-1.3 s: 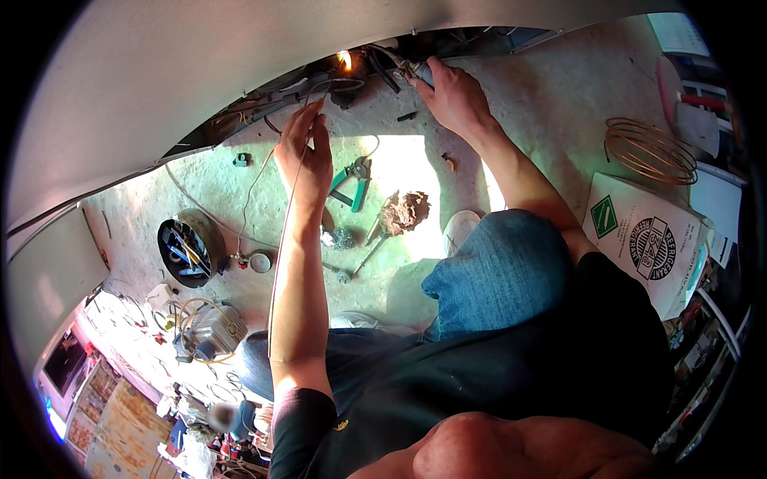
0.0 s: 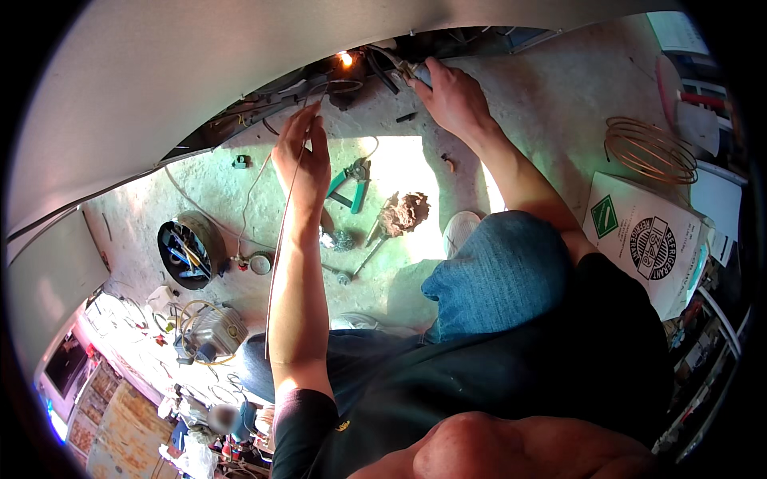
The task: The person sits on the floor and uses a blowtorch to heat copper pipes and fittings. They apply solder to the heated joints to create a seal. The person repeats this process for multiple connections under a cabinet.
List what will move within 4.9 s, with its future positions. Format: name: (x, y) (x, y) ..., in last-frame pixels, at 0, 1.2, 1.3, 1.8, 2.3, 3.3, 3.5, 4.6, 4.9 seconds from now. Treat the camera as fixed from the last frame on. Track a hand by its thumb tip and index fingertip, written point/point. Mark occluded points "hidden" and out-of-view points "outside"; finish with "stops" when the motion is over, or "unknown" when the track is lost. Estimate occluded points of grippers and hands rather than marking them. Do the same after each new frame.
gas blowtorch with blue handle: (412, 69) (412, 69) (412, 69) (421, 82) (449, 143) (393, 147) (425, 139) (363, 120) (360, 121)
long thin brazing rod: (285, 208) (287, 208) (285, 208) (276, 210) (263, 217) (240, 263) (235, 256) (238, 235) (237, 231)
left hand: (315, 121)/(318, 104) (317, 118)/(320, 100) (315, 118)/(316, 101) (302, 123)/(304, 104) (288, 136)/(288, 117) (248, 243)/(247, 225) (252, 216)/(249, 195) (257, 201)/(262, 173) (260, 195)/(262, 170)
right hand: (416, 84)/(432, 75) (417, 83)/(432, 75) (416, 82)/(431, 75) (427, 95)/(442, 83) (448, 155)/(445, 165) (391, 149)/(389, 162) (422, 142)/(414, 156) (362, 117)/(346, 122) (361, 117)/(343, 122)

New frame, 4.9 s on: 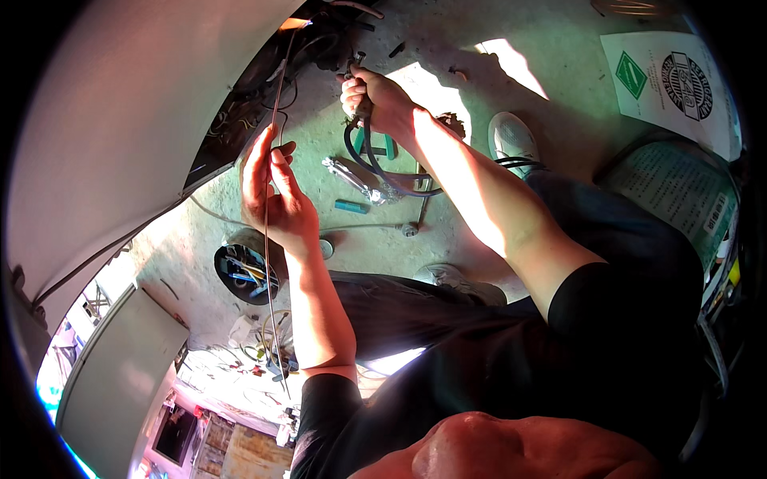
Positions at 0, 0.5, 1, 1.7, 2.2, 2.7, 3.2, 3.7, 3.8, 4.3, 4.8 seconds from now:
long thin brazing rod: (266, 198) (262, 186) (288, 176) (294, 167) (297, 168) (304, 166) (314, 165) stops
left hand: (275, 153)/(268, 130) (282, 107)/(280, 93) (300, 82)/(299, 70) (304, 77)/(304, 63) (306, 78)/(305, 64) (307, 78)/(307, 63) (313, 76)/(311, 62) (313, 75)/(310, 59) (312, 75)/(311, 59) (310, 78)/(308, 63) (314, 76)/(315, 60)

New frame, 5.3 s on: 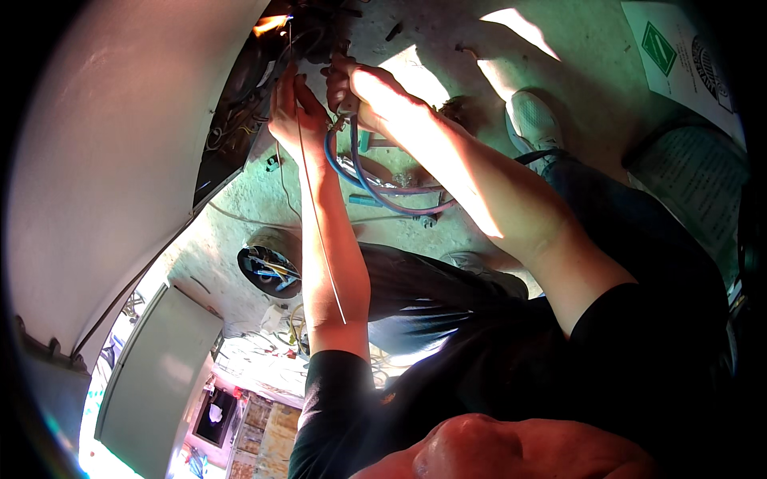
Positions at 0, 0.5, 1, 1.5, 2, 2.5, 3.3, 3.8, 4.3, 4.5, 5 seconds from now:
gas blowtorch with blue handle: (342, 54) (341, 55) (347, 56) (377, 47) (344, 31) (341, 29) (344, 32) (344, 32) (347, 37) (376, 35) (384, 27)
long thin brazing rod: (307, 176) (306, 178) (284, 194) (243, 196) (240, 189) (240, 185) (245, 182) (247, 183) (241, 197) (242, 210) (238, 242)
left hand: (297, 80)/(294, 64) (295, 80)/(290, 63) (278, 90)/(277, 73) (253, 92)/(252, 77) (255, 86)/(255, 73) (256, 85)/(257, 72) (261, 82)/(262, 69) (264, 81)/(265, 68) (251, 94)/(250, 80) (250, 107)/(249, 91) (242, 137)/(242, 119)
right hand: (337, 62)/(331, 63) (344, 64)/(338, 64) (346, 59)/(331, 76) (372, 71)/(383, 64) (353, 49)/(370, 39) (351, 40)/(367, 41) (351, 49)/(367, 38) (351, 50)/(367, 40) (360, 55)/(377, 47) (392, 53)/(410, 41) (420, 46)/(421, 7)

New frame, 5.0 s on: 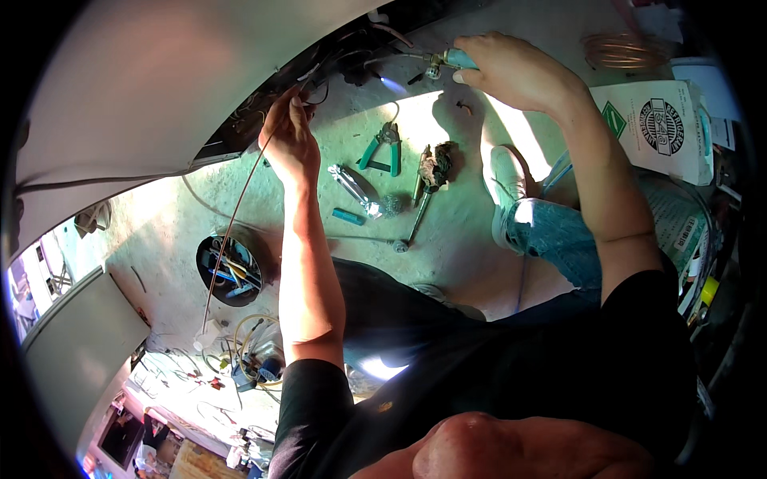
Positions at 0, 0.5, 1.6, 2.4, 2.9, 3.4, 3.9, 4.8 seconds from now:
gas blowtorch with blue handle: (441, 60) (519, 67) (527, 72) (538, 80) (516, 89) (479, 117) (470, 115) (480, 102)
long thin brazing rod: (240, 198) (294, 243) (406, 243) (406, 205) (400, 205) (374, 191) (340, 208) (339, 201)
left hand: (295, 98)/(297, 86) (348, 151)/(353, 138) (418, 194)/(421, 192) (419, 177)/(422, 171) (409, 178)/(414, 172) (377, 191)/(386, 186) (348, 221)/(359, 214) (346, 218)/(357, 210)
right hand: (463, 78)/(466, 56) (519, 85)/(527, 65) (519, 86)/(528, 81) (537, 75)/(535, 93) (511, 98)/(526, 88) (485, 131)/(487, 114) (479, 117)/(481, 116) (404, 48)/(414, 39)

